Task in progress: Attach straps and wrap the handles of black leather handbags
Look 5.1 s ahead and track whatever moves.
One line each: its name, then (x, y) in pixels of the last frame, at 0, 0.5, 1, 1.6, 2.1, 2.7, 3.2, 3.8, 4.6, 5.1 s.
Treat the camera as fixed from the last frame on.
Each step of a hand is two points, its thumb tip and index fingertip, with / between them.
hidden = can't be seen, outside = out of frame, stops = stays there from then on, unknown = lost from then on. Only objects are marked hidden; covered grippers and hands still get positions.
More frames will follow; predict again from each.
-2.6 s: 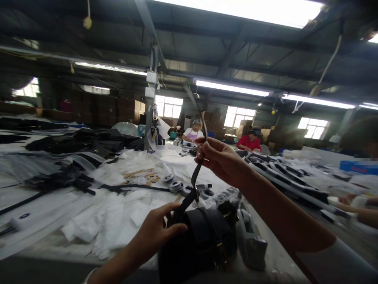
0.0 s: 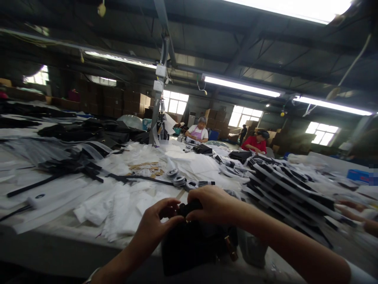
black leather handbag: (198, 241) (197, 241) (197, 237) (200, 237) (197, 235) (195, 233) (195, 234) (195, 233) (194, 231) (197, 238)
black strap with plastic-wrapped handle: (187, 208) (183, 212) (181, 208) (218, 193) (215, 195) (211, 195) (211, 195) (209, 188) (211, 192) (225, 191)
left hand: (182, 217)/(181, 203) (181, 217)/(177, 215) (134, 240)/(135, 240) (177, 223)/(178, 220) (174, 220)/(177, 217) (172, 219)/(172, 218) (173, 222)/(173, 222) (175, 223)/(173, 224) (175, 219)/(175, 215) (204, 198)/(204, 194)
right hand: (187, 219)/(188, 206) (189, 221)/(190, 215) (192, 212)/(186, 204) (191, 220)/(190, 225) (181, 225)/(178, 220) (180, 220)/(183, 218) (180, 222)/(183, 225) (181, 225)/(180, 221) (181, 220)/(179, 220) (213, 196)/(204, 208)

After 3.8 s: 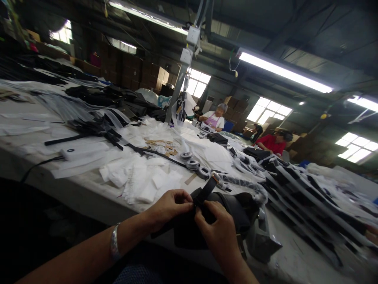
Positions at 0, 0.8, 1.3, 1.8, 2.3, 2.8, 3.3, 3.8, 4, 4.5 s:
black leather handbag: (214, 221) (213, 219) (217, 226) (236, 230) (233, 229) (232, 228) (230, 232) (227, 205) (220, 205) (214, 191)
black strap with plastic-wrapped handle: (236, 181) (238, 186) (255, 189) (269, 178) (268, 179) (258, 180) (248, 181) (240, 155) (232, 161) (222, 160)
left hand: (195, 206)/(191, 206) (194, 202)/(194, 198) (232, 191)/(228, 185) (242, 185)/(233, 183) (235, 193)/(232, 177) (214, 188)/(213, 192) (224, 175)/(220, 191) (229, 172)/(222, 184) (226, 175)/(222, 183) (193, 208)/(191, 204)
right hand: (200, 209)/(198, 205) (202, 205)/(198, 204) (240, 191)/(226, 200) (261, 173)/(254, 175) (250, 187)/(239, 179) (280, 177)/(270, 171) (272, 180)/(253, 174) (263, 138)/(248, 142) (253, 147)/(239, 155) (199, 217)/(193, 208)

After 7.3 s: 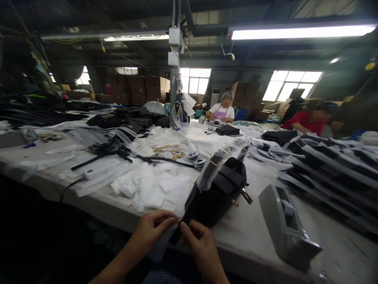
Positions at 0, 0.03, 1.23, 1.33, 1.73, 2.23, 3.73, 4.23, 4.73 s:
black strap with plastic-wrapped handle: (217, 159) (217, 160) (217, 163) (219, 162) (213, 155) (212, 152) (215, 158) (211, 156) (215, 163)
translucent plastic sleeve: (163, 241) (162, 241) (170, 246) (179, 235) (187, 214) (186, 213) (185, 219) (190, 205) (193, 206)
left hand: (176, 219)/(177, 217) (176, 220)/(176, 221) (181, 219)/(182, 219) (187, 210)/(189, 211) (196, 187)/(197, 189) (190, 193)/(192, 196) (197, 204)/(197, 210) (197, 201)/(193, 202) (197, 206)/(193, 209)
right hand: (181, 224)/(177, 229) (182, 224)/(177, 230) (195, 217)/(189, 219) (198, 216)/(193, 213) (198, 197)/(193, 198) (196, 192)/(193, 196) (199, 197)/(198, 214) (272, 222)/(269, 217) (318, 225)/(301, 224)

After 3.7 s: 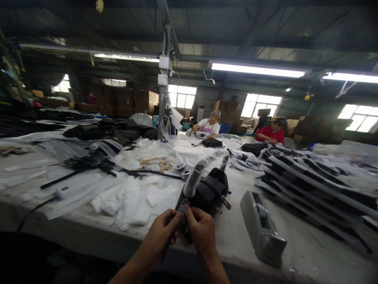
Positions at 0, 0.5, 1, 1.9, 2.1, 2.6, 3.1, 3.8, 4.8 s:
black leather handbag: (206, 197) (203, 203) (205, 206) (204, 204) (203, 203) (205, 195) (205, 198) (206, 200) (201, 206)
black strap with plastic-wrapped handle: (200, 168) (196, 167) (200, 173) (201, 173) (202, 176) (202, 173) (204, 177) (204, 177) (214, 162)
translucent plastic sleeve: (172, 229) (177, 214) (180, 216) (177, 219) (178, 218) (174, 219) (177, 224) (180, 227) (187, 226)
piece of clear tape: hidden hidden hidden (265, 255) (220, 246) (182, 212) (182, 222) (183, 224) hidden
left hand: (184, 212)/(183, 219) (184, 209)/(180, 212) (184, 214)/(180, 219) (184, 216)/(180, 217) (186, 215)/(183, 215) (183, 217)/(182, 219) (180, 217)/(180, 231) (182, 220)/(182, 234) (189, 223)/(190, 239)
right hand: (186, 205)/(184, 223) (246, 222)/(245, 218) (281, 221)/(270, 223) (265, 252)/(263, 254) (222, 242)/(219, 252) (183, 207)/(184, 225) (185, 217)/(182, 226) (182, 220)/(177, 227) (226, 132)/(217, 142)

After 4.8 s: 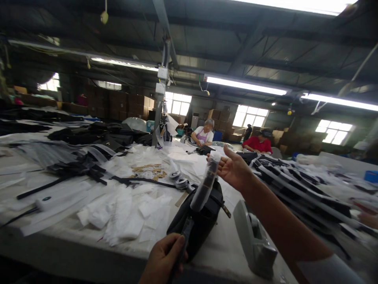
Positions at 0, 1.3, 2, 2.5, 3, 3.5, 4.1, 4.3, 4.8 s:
black leather handbag: (198, 217) (210, 215) (214, 209) (217, 209) (218, 209) (217, 209) stops
black strap with plastic-wrapped handle: (210, 172) (245, 208) (216, 174) (220, 174) (220, 173) (218, 175) (223, 174) stops
translucent plastic sleeve: hidden (160, 216) (160, 216) (158, 207) (162, 227) (160, 237) (128, 277) (127, 278) (130, 280)
left hand: (185, 235)/(185, 253) (176, 239)/(176, 249) (163, 202)/(160, 198) (157, 194)/(157, 195) (165, 214)/(162, 219) (171, 221)/(169, 223) (146, 253)/(142, 251) (144, 256)/(141, 253) (147, 251)/(146, 252)
right hand: (222, 144)/(213, 153) (189, 234)/(184, 253) (181, 216)/(173, 225) (181, 216)/(171, 226) (180, 216)/(171, 220) (180, 218)/(172, 223) (183, 211)/(178, 210) (184, 210)/(179, 210) (181, 213)/(176, 214)

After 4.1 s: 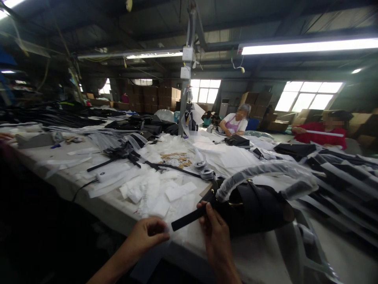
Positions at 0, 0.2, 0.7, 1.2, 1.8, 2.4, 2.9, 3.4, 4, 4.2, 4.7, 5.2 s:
black strap with plastic-wrapped handle: (263, 170) (262, 169) (261, 169) (262, 172) (257, 172) (257, 170) (253, 166) (251, 164) (250, 162) (247, 163) (250, 168) (251, 169)
translucent plastic sleeve: (152, 254) (152, 255) (154, 258) (194, 221) (199, 217) (196, 219) (196, 215) (196, 213) (194, 212) (198, 207) (202, 209) (204, 220)
left hand: (170, 236)/(167, 233) (168, 238)/(166, 234) (171, 235)/(170, 235) (209, 210)/(208, 215) (206, 204)/(207, 206) (201, 206)/(203, 208) (203, 200)/(204, 198) (200, 204)/(201, 206) (201, 201)/(202, 203) (201, 203)/(201, 203) (199, 213)/(207, 209) (190, 238)/(205, 233)
right hand: (207, 204)/(202, 202) (208, 204)/(203, 202) (205, 206)/(200, 205) (213, 209)/(203, 223) (203, 219)/(199, 227) (203, 222)/(200, 227) (209, 206)/(205, 216) (209, 203)/(204, 213) (207, 200)/(203, 213) (206, 198)/(204, 214) (211, 204)/(202, 213) (210, 204)/(207, 223)

